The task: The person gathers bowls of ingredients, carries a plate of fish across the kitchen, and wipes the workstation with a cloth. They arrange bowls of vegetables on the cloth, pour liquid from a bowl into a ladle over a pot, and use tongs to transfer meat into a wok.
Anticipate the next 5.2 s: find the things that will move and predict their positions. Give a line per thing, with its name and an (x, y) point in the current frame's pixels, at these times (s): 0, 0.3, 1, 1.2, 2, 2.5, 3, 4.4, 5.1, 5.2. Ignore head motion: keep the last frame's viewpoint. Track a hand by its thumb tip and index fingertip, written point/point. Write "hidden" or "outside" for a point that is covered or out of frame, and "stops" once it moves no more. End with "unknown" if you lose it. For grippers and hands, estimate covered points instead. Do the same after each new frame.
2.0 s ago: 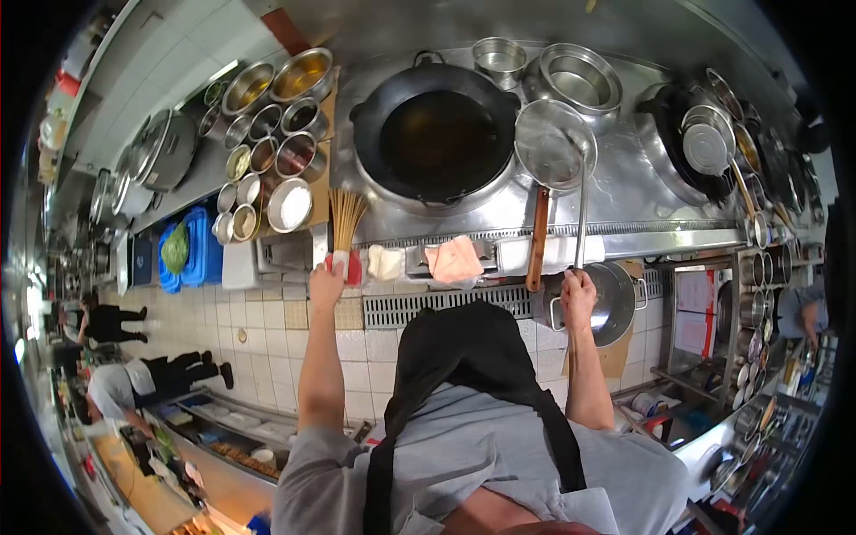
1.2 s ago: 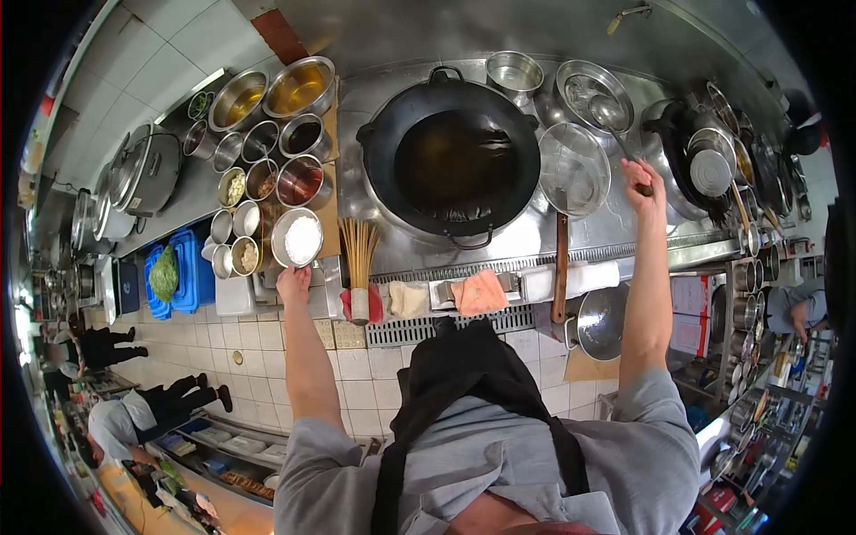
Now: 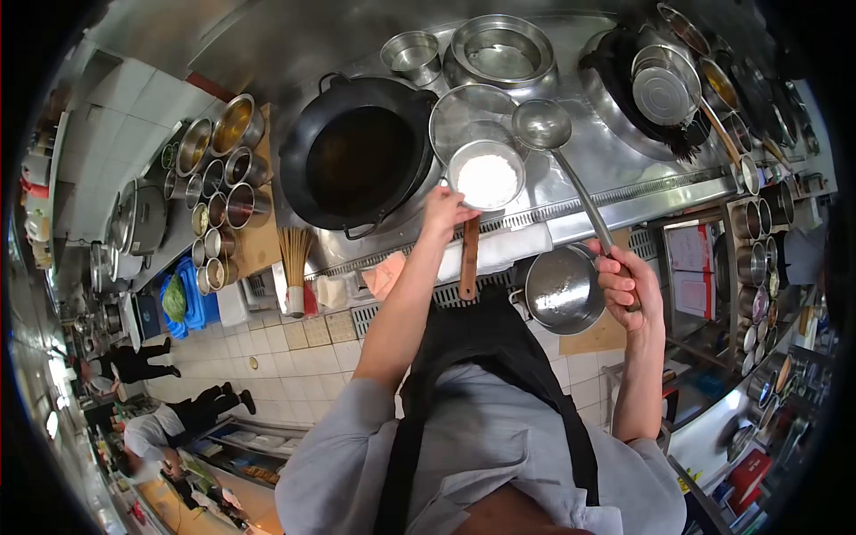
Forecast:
long steel ladle: (572, 181) (572, 178) (575, 157) (568, 141) (547, 89) (562, 155) (529, 181) (500, 203) stops
steel bowl of white starch: (486, 177) (504, 157) (504, 145) (500, 144) (489, 148) (490, 148) (452, 182) (240, 257) stops
left hand: (464, 194)/(457, 192) (486, 173)/(478, 171) (485, 164)/(477, 163) (481, 162)/(473, 161) (473, 170)/(464, 169) (473, 169)/(465, 167) (429, 206)/(422, 206) (238, 276)/(238, 279) stops
right hand: (616, 247)/(599, 246) (613, 252)/(599, 250) (607, 271)/(600, 259) (607, 268)/(606, 252) (563, 124)/(562, 127) (603, 247)/(594, 240) (538, 267)/(547, 246) (467, 363)/(474, 355) (462, 358)/(465, 352) (461, 359)/(464, 353)

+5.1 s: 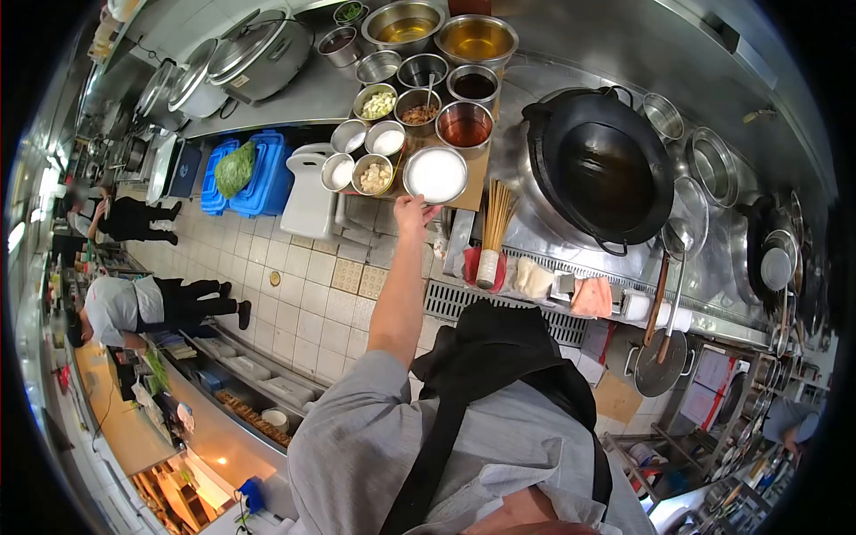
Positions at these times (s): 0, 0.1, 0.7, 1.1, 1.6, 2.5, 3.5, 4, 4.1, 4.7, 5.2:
metal tongs: hidden hidden hidden hidden hidden hidden hidden (698, 346) (708, 352) (686, 424) (632, 391)
left hand: (422, 194)/(415, 197) (421, 191)/(415, 195) (515, 242)/(513, 238) (614, 256)/(616, 251) (603, 301)/(602, 293) (626, 381)/(623, 375) (620, 364)/(617, 365) (628, 363)/(624, 365) (624, 364)/(620, 363) (562, 375)/(560, 368) (493, 388)/(490, 387)
right hand: (570, 384)/(570, 380) (570, 385)/(570, 381) (564, 388)/(565, 381) (581, 359)/(581, 354) (604, 374)/(603, 369) (624, 365)/(621, 362) (692, 353)/(696, 350) (700, 355)/(703, 353) (710, 366)/(712, 364) (681, 446)/(681, 444) (629, 406)/(626, 413)

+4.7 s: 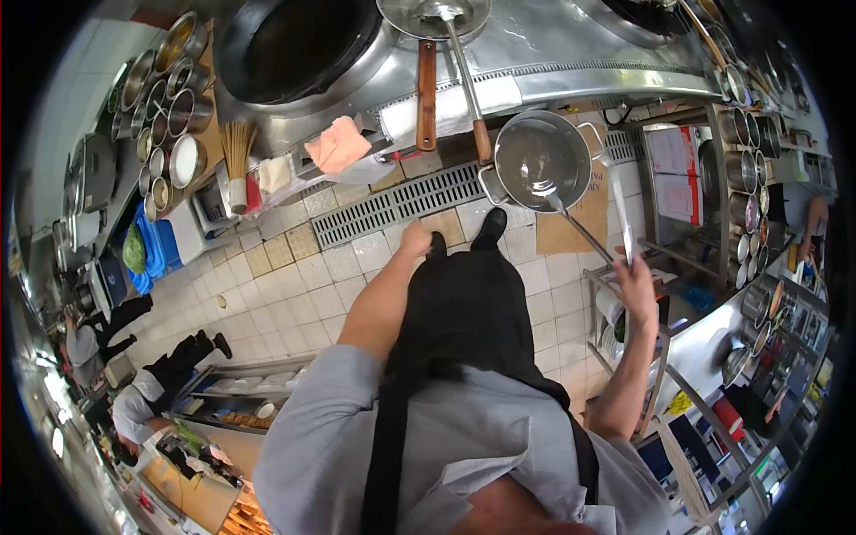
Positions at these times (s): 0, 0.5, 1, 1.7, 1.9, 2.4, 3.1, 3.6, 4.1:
two-handled steel stockpot: (542, 160) (542, 160) (542, 160) (553, 160) (558, 159) stops
metal tongs: (609, 225) (503, 213) hidden hidden hidden hidden hidden hidden hidden
left hand: (425, 237)/(421, 231) (361, 287)/(361, 287) (475, 202)/(472, 205) (492, 185)/(491, 188) (498, 184)/(498, 188) (504, 178)/(502, 181) (459, 245)/(460, 248) (566, 238)/(566, 246) (476, 287)/(467, 287)
right hand: (617, 262)/(620, 257) (507, 235)/(517, 244) (569, 191)/(581, 181) (603, 146)/(600, 152) (609, 145)/(606, 151) (613, 153)/(614, 151) (531, 206)/(530, 203) (643, 242)/(640, 238) (746, 294)/(745, 296)

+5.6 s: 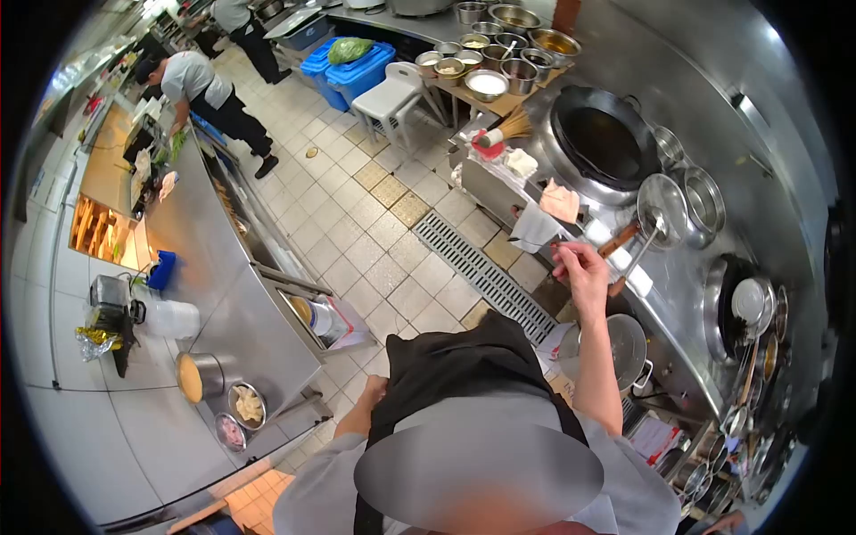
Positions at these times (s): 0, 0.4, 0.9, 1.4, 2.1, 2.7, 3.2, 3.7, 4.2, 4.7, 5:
left hand: (390, 382)/(389, 385) (385, 360)/(383, 362) (343, 269)/(344, 277) (418, 330)/(425, 332) (197, 379)/(198, 380) (270, 229)/(273, 232) (275, 182)/(274, 187) (302, 100)/(307, 102) (279, 71)/(281, 67) (279, 80)/(283, 77) (278, 83)/(286, 80)
right hand: (566, 250)/(562, 247) (499, 114)/(497, 117) (475, 45)/(477, 43) (450, 51)/(456, 50) (340, 155)/(342, 154) (402, 222)/(405, 224) (424, 197)/(423, 203) (334, 90)/(334, 94) (276, 71)/(281, 82) (263, 61)/(271, 69) (329, 78)/(331, 83)

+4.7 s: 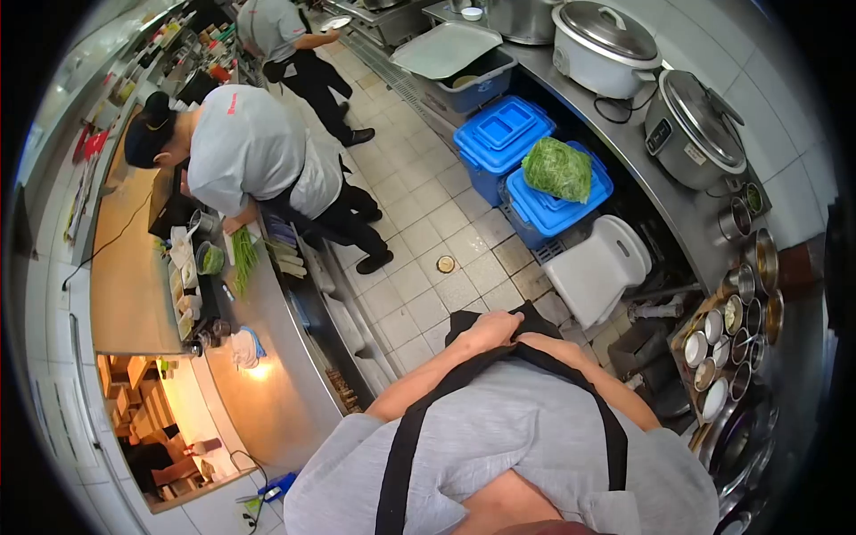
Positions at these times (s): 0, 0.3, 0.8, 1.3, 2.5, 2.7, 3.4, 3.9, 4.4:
white cloth: hidden hidden hidden hidden (715, 323) (715, 303) (723, 266) (729, 260) (729, 258)
left hand: (511, 338)/(514, 325) (509, 347)/(520, 337) (467, 308)/(464, 309) (505, 298)/(501, 298) (724, 307)/(719, 308) (726, 287)/(721, 288) (737, 233)/(731, 236) (738, 224)/(731, 221) (721, 258)/(729, 243)
right hand: (513, 346)/(516, 352) (581, 333)/(576, 330) (584, 394)/(584, 395) (614, 350)/(614, 345) (722, 334)/(720, 330) (727, 315)/(726, 311) (725, 292)/(719, 288) (721, 285)/(719, 284) (719, 283)/(725, 273)

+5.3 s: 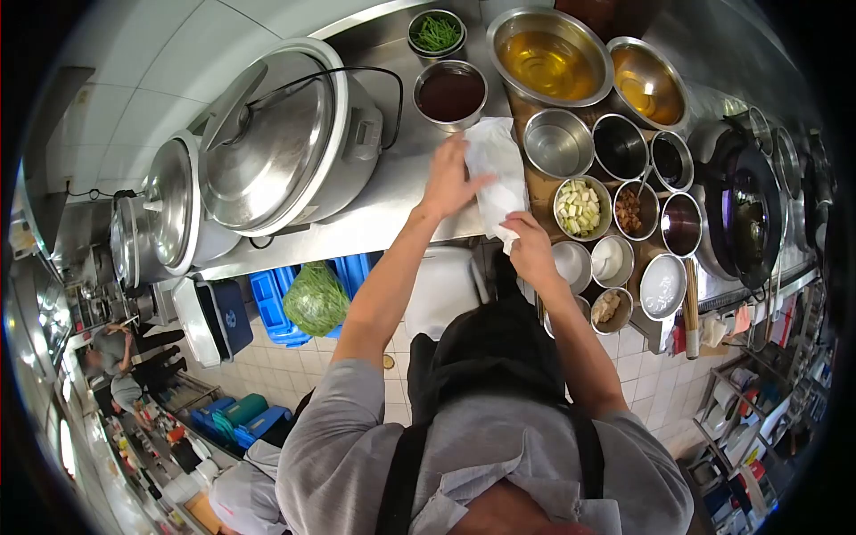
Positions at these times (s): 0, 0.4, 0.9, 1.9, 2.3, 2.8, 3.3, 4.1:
steel cup of dark red sauce: (449, 95) (449, 94) (451, 92) (479, 102) stops
steel cup of green vegetables: (436, 36) (436, 36) (436, 36) (436, 36) (436, 35) (430, 12) (494, 130) (514, 203)
left hand: (480, 178)/(461, 141) (434, 113)/(429, 115) (436, 112)/(429, 113) (448, 107)/(436, 114) (427, 47)/(429, 44) (421, 31)/(425, 26) (465, 138)/(465, 123) (486, 203)/(481, 200)
right hand: (517, 241)/(507, 224) (506, 232)/(502, 223) (510, 240)/(505, 226) (511, 239)/(506, 228) (533, 245)/(521, 243) (512, 241)/(513, 223) (510, 262)/(520, 264) (535, 229)/(549, 215)

